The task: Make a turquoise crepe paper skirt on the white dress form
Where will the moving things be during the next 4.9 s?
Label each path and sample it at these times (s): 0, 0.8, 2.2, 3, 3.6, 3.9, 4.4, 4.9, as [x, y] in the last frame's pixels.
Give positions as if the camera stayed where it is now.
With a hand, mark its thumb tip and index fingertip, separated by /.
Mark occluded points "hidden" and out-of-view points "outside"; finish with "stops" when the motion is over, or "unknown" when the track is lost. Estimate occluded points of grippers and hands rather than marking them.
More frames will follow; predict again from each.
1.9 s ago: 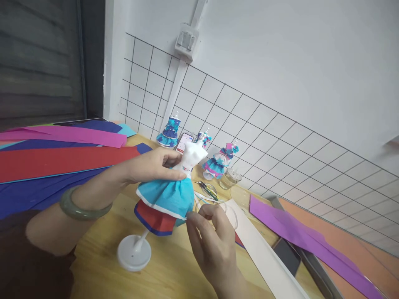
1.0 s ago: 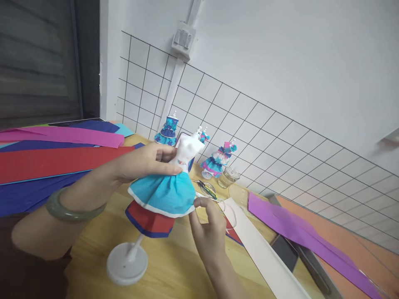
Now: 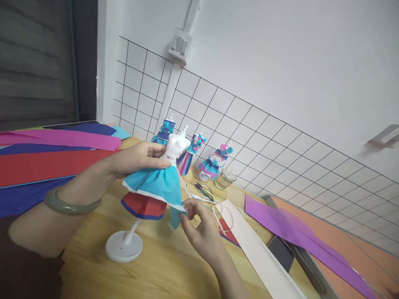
white dress form with red underskirt: [174, 151] [173, 148] [169, 145] [171, 148] [173, 150] [173, 153] [173, 157] [173, 158]
turquoise crepe paper skirt with white trim: [158, 185] [160, 185] [164, 178] [165, 183] [165, 186] [165, 187] stops
left hand: [174, 163]/[179, 158] [172, 160]/[180, 152] [169, 157]/[174, 153] [171, 161]/[176, 153] [172, 165]/[174, 160] [172, 167]/[176, 162] [173, 170]/[175, 167] [171, 171]/[175, 166]
right hand: [185, 215]/[182, 210] [196, 204]/[195, 203] [218, 205]/[214, 200] [214, 204]/[211, 201] [204, 208]/[199, 208] [203, 209]/[195, 204] [198, 211]/[193, 212] [197, 213]/[191, 212]

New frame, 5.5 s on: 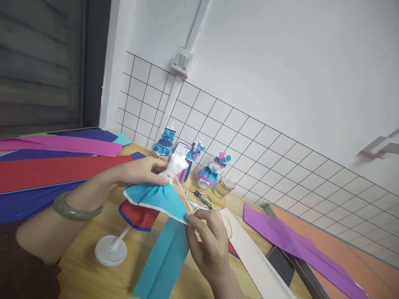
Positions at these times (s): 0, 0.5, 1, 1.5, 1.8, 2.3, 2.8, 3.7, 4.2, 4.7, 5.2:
white dress form with red underskirt: [173, 169] [176, 172] [181, 174] [185, 175] [185, 174] [185, 172] [183, 170] [182, 168] [179, 164] [196, 199] [194, 193]
turquoise crepe paper skirt with white trim: [161, 201] [161, 202] [165, 207] [171, 212] [171, 211] [171, 209] [170, 206] [171, 206] [171, 203] [186, 244] [187, 239]
left hand: [172, 182]/[173, 180] [174, 185]/[175, 182] [178, 187]/[177, 184] [182, 191]/[185, 186] [183, 190]/[187, 184] [183, 188]/[185, 184] [181, 185]/[183, 181] [180, 183]/[185, 178] [179, 181]/[182, 176] [188, 219]/[196, 209] [187, 212]/[191, 205]
right hand: [192, 223]/[186, 217] [189, 226]/[185, 218] [183, 228]/[181, 217] [181, 239]/[175, 230] [180, 242]/[174, 232] [185, 245]/[175, 229] [195, 232]/[189, 222] [201, 229]/[200, 225] [197, 238]/[198, 229] [204, 205]/[196, 219] [192, 229]/[198, 235]

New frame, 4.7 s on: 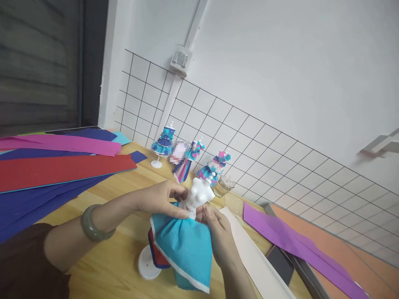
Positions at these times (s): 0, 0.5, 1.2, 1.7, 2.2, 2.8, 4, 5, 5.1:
white dress form with red underskirt: [195, 199] [193, 193] [192, 196] [193, 196] [192, 196] [194, 199] [194, 197] [186, 184] [187, 185]
turquoise crepe paper skirt with white trim: [186, 244] [187, 240] [179, 239] [180, 235] [179, 237] [181, 238] [181, 234] [179, 215] [178, 215]
left hand: [188, 219]/[195, 209] [187, 213]/[190, 205] [184, 214]/[192, 204] [187, 218]/[192, 203] [184, 220]/[193, 205] [181, 222]/[192, 207] [188, 217]/[189, 208] [185, 201]/[184, 196] [185, 203]/[184, 197]
right hand: [204, 205]/[196, 219] [192, 229]/[197, 236] [183, 218]/[187, 230] [186, 217]/[189, 227] [188, 224]/[183, 225] [188, 222]/[189, 225] [189, 225]/[195, 220] [165, 237]/[163, 237] [165, 242]/[165, 231]

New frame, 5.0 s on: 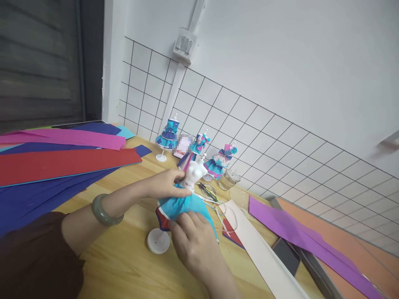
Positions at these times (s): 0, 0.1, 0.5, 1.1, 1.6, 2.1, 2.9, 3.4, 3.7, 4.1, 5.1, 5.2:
white dress form with red underskirt: [193, 177] [193, 177] [196, 188] [198, 189] [198, 191] [199, 193] [201, 192] [202, 192] [201, 192] stops
turquoise crepe paper skirt with white trim: [186, 207] [185, 207] [187, 229] [183, 229] [186, 235] [185, 231] stops
left hand: [192, 194]/[190, 189] [192, 195]/[191, 190] [190, 208]/[197, 198] [193, 215]/[196, 199] [189, 217]/[195, 200] [189, 220]/[195, 201] [196, 218]/[197, 202] [194, 214]/[199, 196] [190, 214]/[198, 196] [186, 211]/[197, 196] [188, 219]/[204, 196] [188, 219]/[204, 196]
right hand: [173, 228]/[171, 228] [173, 233]/[172, 223] [201, 205]/[197, 214] [193, 211]/[193, 217] [196, 220]/[190, 225] [194, 215]/[195, 219] [195, 214]/[196, 217] [195, 213]/[199, 214] [192, 220]/[194, 218] [192, 219]/[189, 223] [193, 214]/[195, 219] [193, 213]/[196, 219]

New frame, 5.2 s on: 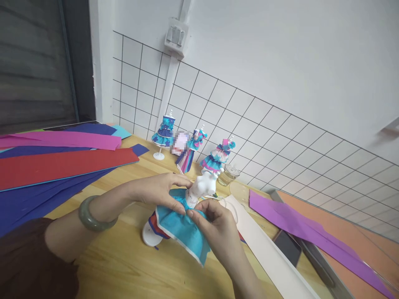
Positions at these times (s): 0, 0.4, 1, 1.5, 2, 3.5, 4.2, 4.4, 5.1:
white dress form with red underskirt: [197, 192] [198, 191] [198, 191] [198, 192] [198, 189] [198, 192] [190, 172] [189, 171] [194, 180]
turquoise crepe paper skirt with white trim: [182, 228] [183, 228] [184, 228] [184, 229] [185, 229] [183, 226] [180, 202] [182, 202] [182, 215]
left hand: [185, 217]/[202, 192] [188, 219]/[200, 194] [191, 216]/[197, 198] [193, 214]/[197, 202] [186, 209]/[194, 200] [194, 215]/[200, 202] [195, 185]/[193, 186] [195, 183]/[193, 187] [193, 194]/[199, 189]
right hand: [190, 210]/[194, 216] [191, 209]/[197, 216] [193, 210]/[194, 212] [192, 211]/[196, 210] [193, 215]/[192, 222] [193, 209]/[196, 214] [197, 211]/[189, 201] [196, 219]/[187, 212] [203, 203]/[200, 199]

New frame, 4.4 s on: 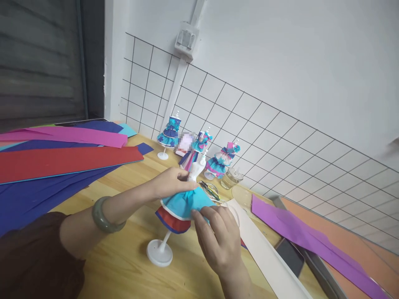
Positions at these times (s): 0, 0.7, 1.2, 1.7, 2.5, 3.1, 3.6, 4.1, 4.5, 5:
white dress form with red underskirt: [195, 173] [199, 182] [202, 186] [204, 189] [204, 191] [204, 193] [204, 193] [204, 191] [204, 194] [203, 196]
turquoise crepe paper skirt with white trim: [186, 203] [186, 216] [191, 225] [190, 225] [190, 228] [190, 229] [190, 230] [191, 226] [190, 229] [189, 231]
left hand: [200, 185]/[197, 188] [198, 196]/[204, 191] [199, 201]/[208, 193] [200, 215]/[208, 199] [194, 220]/[210, 199] [196, 220]/[212, 197] [199, 219]/[210, 205] [198, 210]/[206, 202] [196, 217]/[204, 207] [192, 219]/[204, 207]
right hand: [200, 221]/[192, 214] [208, 205]/[205, 201] [199, 207]/[201, 219] [196, 208]/[200, 219] [200, 215]/[197, 216] [200, 214]/[199, 217] [200, 211]/[203, 214] [203, 213]/[201, 217] [200, 220]/[198, 224] [200, 218]/[196, 220]

